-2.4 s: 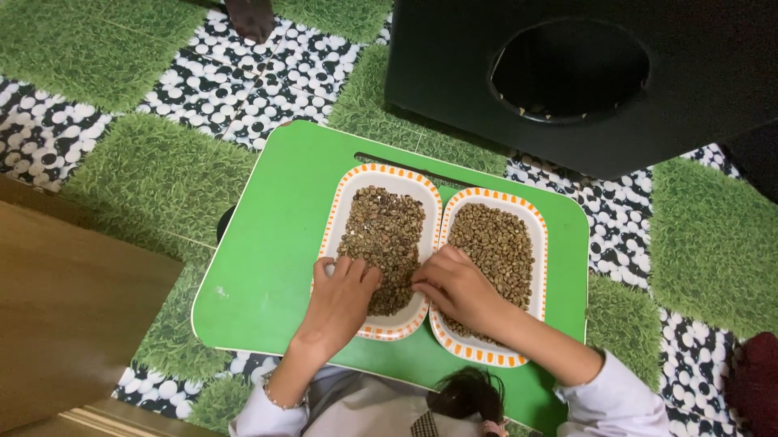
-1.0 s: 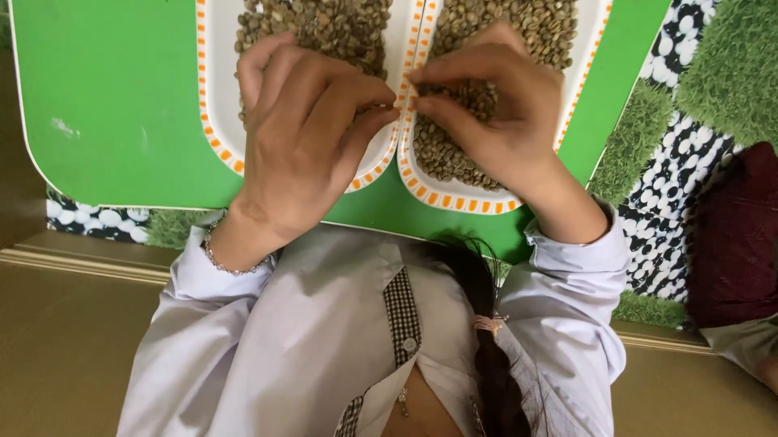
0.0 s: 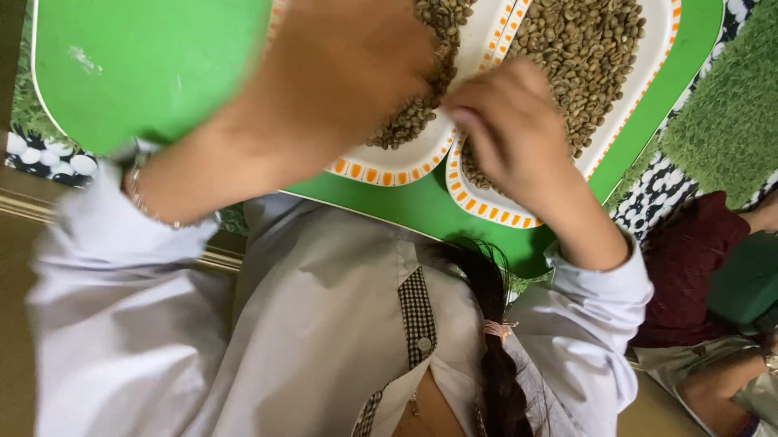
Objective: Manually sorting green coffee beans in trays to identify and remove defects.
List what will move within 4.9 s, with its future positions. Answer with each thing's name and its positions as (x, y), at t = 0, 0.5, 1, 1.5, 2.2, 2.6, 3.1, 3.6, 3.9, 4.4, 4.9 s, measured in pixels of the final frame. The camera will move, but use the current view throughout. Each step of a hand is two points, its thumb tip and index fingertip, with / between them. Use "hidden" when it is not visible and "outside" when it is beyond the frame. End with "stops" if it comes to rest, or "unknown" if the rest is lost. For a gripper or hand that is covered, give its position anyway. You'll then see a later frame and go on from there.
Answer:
left hand: (405, 89)/(416, 80) (493, 90)/(493, 104) (390, 106)/(384, 106) (433, 133)/(437, 128) (364, 72)/(356, 60) (349, 75)/(342, 75) (441, 107)/(436, 104) (411, 36)/(403, 22) (373, 79)/(376, 68) (324, 65)/(316, 67) (374, 79)/(364, 64)
right hand: (452, 107)/(451, 106) (540, 139)/(551, 116) (414, 130)/(423, 120) (465, 142)/(465, 128) (427, 119)/(421, 100) (416, 112)/(418, 106) (516, 145)/(529, 138) (538, 117)/(537, 98) (442, 118)/(435, 86) (414, 97)/(421, 88) (529, 146)/(546, 140)

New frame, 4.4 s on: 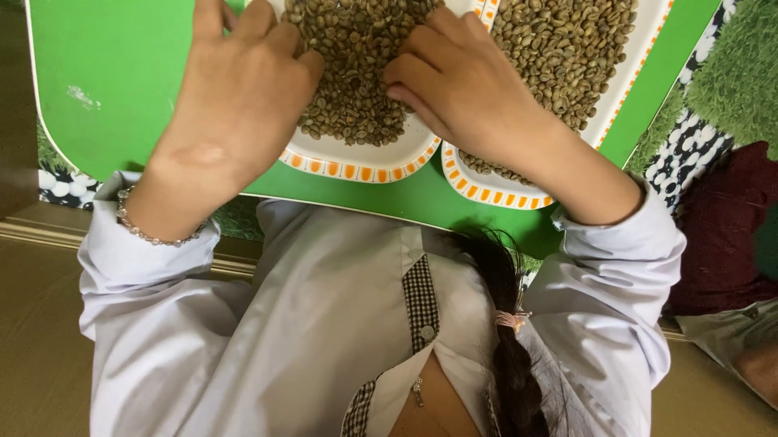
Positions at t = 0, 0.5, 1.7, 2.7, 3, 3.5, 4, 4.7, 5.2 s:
left hand: (296, 66)/(289, 69) (346, 74)/(333, 60) (374, 82)/(373, 59) (440, 79)/(459, 78) (447, 80)/(446, 82) (330, 113)/(328, 113) (389, 102)/(381, 93) (408, 56)/(400, 64) (364, 50)/(359, 57)
right hand: (389, 87)/(394, 77) (518, 123)/(535, 114) (444, 102)/(429, 80) (489, 71)/(491, 63) (547, 89)/(565, 45) (366, 132)/(364, 115) (415, 125)/(408, 107) (472, 115)/(474, 98) (387, 79)/(388, 66)

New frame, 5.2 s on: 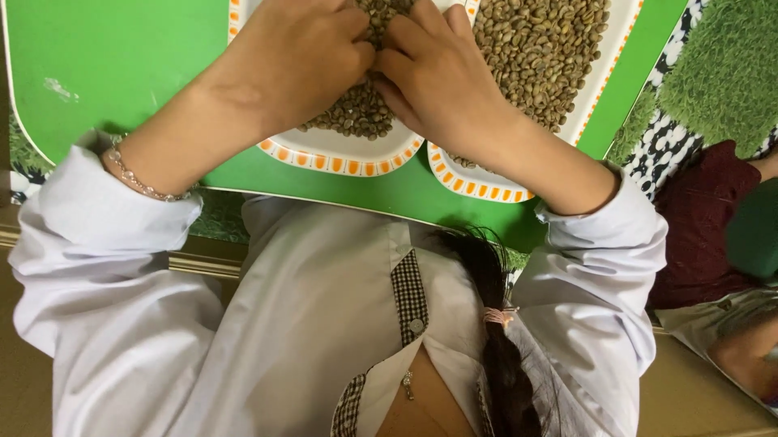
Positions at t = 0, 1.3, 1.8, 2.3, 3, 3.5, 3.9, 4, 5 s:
right hand: (377, 79)/(378, 67) outside (499, 60)/(521, 47) (406, 48)/(394, 19) (391, 60)/(399, 48) (527, 104)/(544, 94) (522, 101)/(534, 91) (511, 100)/(524, 89) (372, 15)/outside

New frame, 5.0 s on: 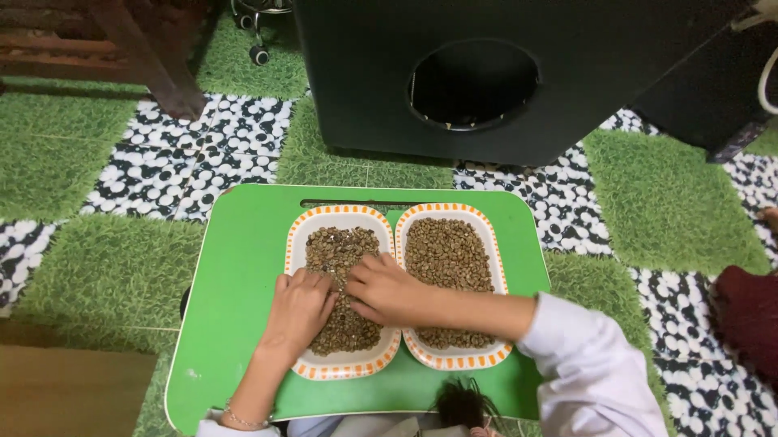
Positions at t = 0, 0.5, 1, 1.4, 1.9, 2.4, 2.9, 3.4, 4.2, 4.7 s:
left hand: (336, 296)/(327, 291) (323, 295)/(318, 293) (284, 321)/(277, 317) (318, 302)/(315, 297) (306, 293)/(316, 281) (309, 285)/(311, 280) (320, 296)/(318, 295) (311, 291)/(307, 291) (318, 307)/(319, 301) (316, 296)/(315, 299)
right hand: (352, 304)/(357, 294) (336, 294)/(333, 288) (392, 305)/(386, 299) (448, 283)/(446, 275) (388, 298)/(378, 293) (337, 292)/(335, 287) (423, 306)/(417, 296) (337, 307)/(334, 302) (428, 301)/(433, 299) (376, 320)/(370, 309)

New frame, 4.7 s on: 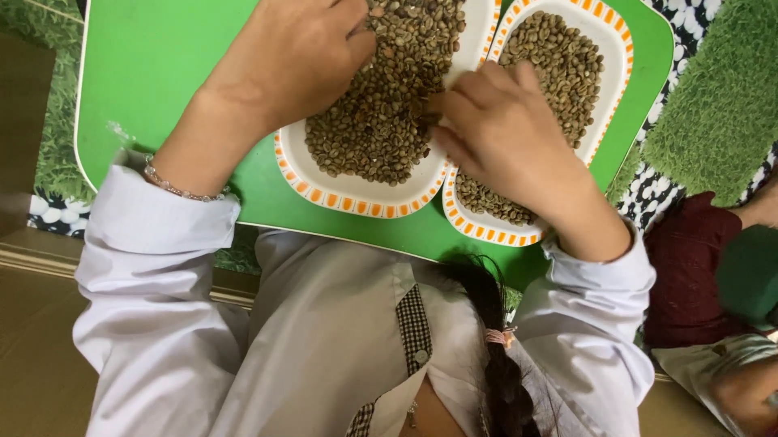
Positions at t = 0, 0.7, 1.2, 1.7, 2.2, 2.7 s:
left hand: (357, 43)/(353, 47) (342, 80)/(351, 67) (343, 76)/(348, 71) (374, 86)/(357, 61) (412, 82)/(406, 75) (347, 54)/(345, 37)
right hand: (439, 132)/(438, 110) (386, 83)/(385, 67) (515, 147)/(528, 133) (441, 115)/(437, 101) (419, 94)/(401, 97) (516, 132)/(511, 126)

